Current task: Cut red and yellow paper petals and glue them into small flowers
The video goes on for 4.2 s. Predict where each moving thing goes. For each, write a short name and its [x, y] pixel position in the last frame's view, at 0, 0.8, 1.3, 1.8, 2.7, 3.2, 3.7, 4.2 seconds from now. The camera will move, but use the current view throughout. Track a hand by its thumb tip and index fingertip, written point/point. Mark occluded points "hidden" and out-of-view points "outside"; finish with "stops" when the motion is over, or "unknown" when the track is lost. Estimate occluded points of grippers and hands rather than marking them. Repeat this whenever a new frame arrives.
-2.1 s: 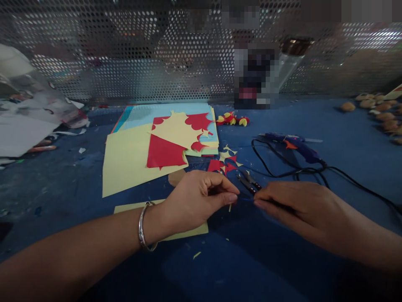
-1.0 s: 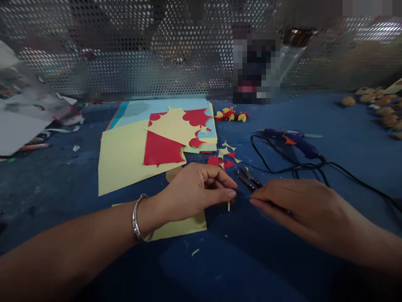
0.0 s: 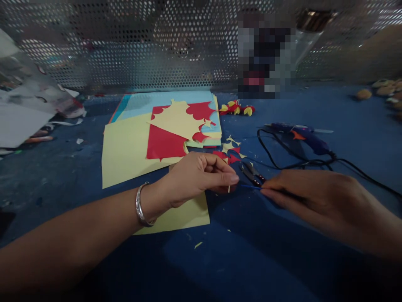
small yellow paper strip: [229, 189] hidden hidden [228, 174] [234, 179] [238, 189] [241, 186] [240, 186]
thin blue stick: [254, 188] [255, 191] [256, 186] [256, 182] [253, 181] [254, 155] stops
left hand: [247, 188]/[235, 178] [237, 190]/[236, 169] [240, 190]/[236, 163] [238, 184]/[223, 161] [244, 184]/[229, 170] [242, 199]/[237, 176] [243, 191]/[236, 172] [244, 189]/[236, 173]
right hand: [269, 194]/[262, 198] [268, 196]/[265, 198] [268, 193]/[264, 195] [271, 189]/[268, 194] [260, 181]/[252, 183] [247, 189]/[236, 191] [248, 186]/[238, 189] [247, 185]/[238, 189]

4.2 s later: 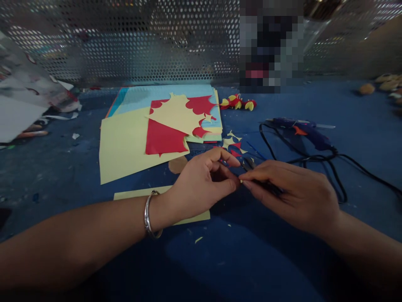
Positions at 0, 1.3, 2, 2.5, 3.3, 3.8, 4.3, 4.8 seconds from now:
small yellow paper strip: [241, 181] [237, 169] [229, 158] [233, 162] [246, 183] stops
thin blue stick: [255, 150] [256, 149] [267, 145] [274, 142] [247, 152] [253, 144] stops
left hand: [245, 185]/[237, 169] [245, 176]/[234, 164] [244, 160]/[227, 162] [242, 163]/[233, 173] [252, 182]/[241, 194] [241, 185]/[233, 193] stops
right hand: [248, 181]/[240, 184] [270, 166]/[262, 166] [275, 171]/[280, 175] [279, 164]/[284, 163] [251, 180]/[242, 178] [253, 181]/[243, 182] [253, 182]/[241, 182] [255, 181]/[244, 186]

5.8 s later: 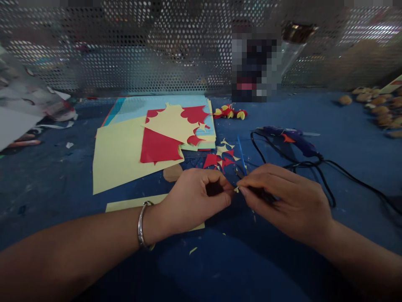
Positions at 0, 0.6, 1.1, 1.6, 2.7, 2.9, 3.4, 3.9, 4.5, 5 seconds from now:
small yellow paper strip: [237, 190] [218, 164] hidden hidden hidden hidden hidden hidden hidden hidden
thin blue stick: [242, 154] [246, 162] [251, 160] stops
red and yellow paper flower: hidden [213, 177] [216, 176] [217, 175] [236, 189] [234, 187] [238, 181] [235, 178] [235, 181] [237, 183]
left hand: [231, 199]/[231, 201] [208, 165]/[216, 161] [213, 172]/[218, 176] [214, 171]/[216, 176] [236, 184]/[233, 173] [237, 179]/[230, 172] [240, 176]/[233, 173] [238, 170]/[229, 171] [243, 177]/[232, 174] [245, 188]/[237, 181]
right hand: [246, 186]/[240, 190] [243, 187]/[237, 191] [267, 183]/[256, 182] [264, 178]/[258, 177] [243, 183]/[238, 190] [242, 184]/[235, 187] [244, 184]/[237, 185] [243, 183]/[237, 182] [242, 182]/[236, 185] [243, 184]/[238, 187]

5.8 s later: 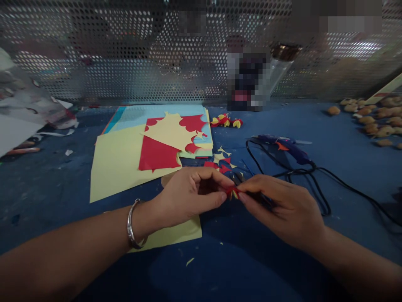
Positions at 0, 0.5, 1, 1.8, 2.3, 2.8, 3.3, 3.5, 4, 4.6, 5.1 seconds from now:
red and yellow paper flower: [233, 193] [228, 192] [228, 190] [227, 192] [228, 194] [226, 195] [224, 209] [221, 218] [224, 209] [235, 188] [235, 187]
left hand: [231, 204]/[233, 189] [220, 195]/[230, 189] [221, 193]/[220, 195] [216, 196]/[219, 197] [217, 194]/[221, 194] [222, 195]/[218, 185] [223, 204]/[223, 195] [224, 209]/[225, 202] [225, 190]/[227, 184] [222, 193]/[230, 188] [222, 193]/[229, 190]
right hand: [242, 193]/[236, 196] [237, 193]/[232, 197] [237, 191]/[232, 195] [235, 192]/[229, 195] [236, 194]/[232, 196] [236, 194]/[230, 197] [233, 204]/[222, 204] [231, 211]/[221, 212] [233, 205]/[224, 207] [245, 190]/[238, 192] [244, 191]/[236, 192]

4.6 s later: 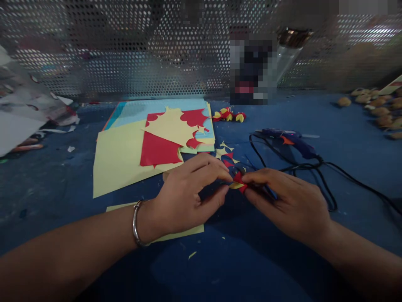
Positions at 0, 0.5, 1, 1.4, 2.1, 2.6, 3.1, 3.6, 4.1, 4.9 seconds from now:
left hand: [224, 188]/[233, 183] [225, 188]/[231, 185] [226, 188]/[231, 184] [223, 185]/[229, 181] [234, 183]/[228, 179] [240, 189]/[230, 181] [224, 184]/[226, 178] [226, 185]/[230, 187] [231, 184]/[232, 183] [234, 182]/[229, 181]

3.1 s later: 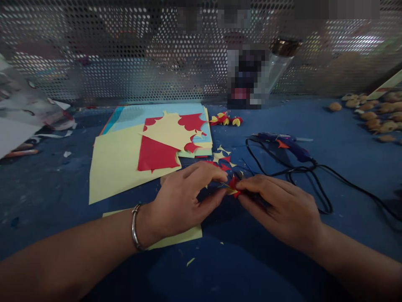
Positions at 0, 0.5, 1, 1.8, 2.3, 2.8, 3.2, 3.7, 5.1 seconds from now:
left hand: [222, 189]/[224, 182] [223, 190]/[228, 192] [228, 189]/[229, 188] [232, 187]/[227, 186] [232, 183]/[222, 184] [223, 178]/[219, 177] [219, 187]/[226, 185] [228, 190]/[227, 183] [223, 185]/[229, 188]

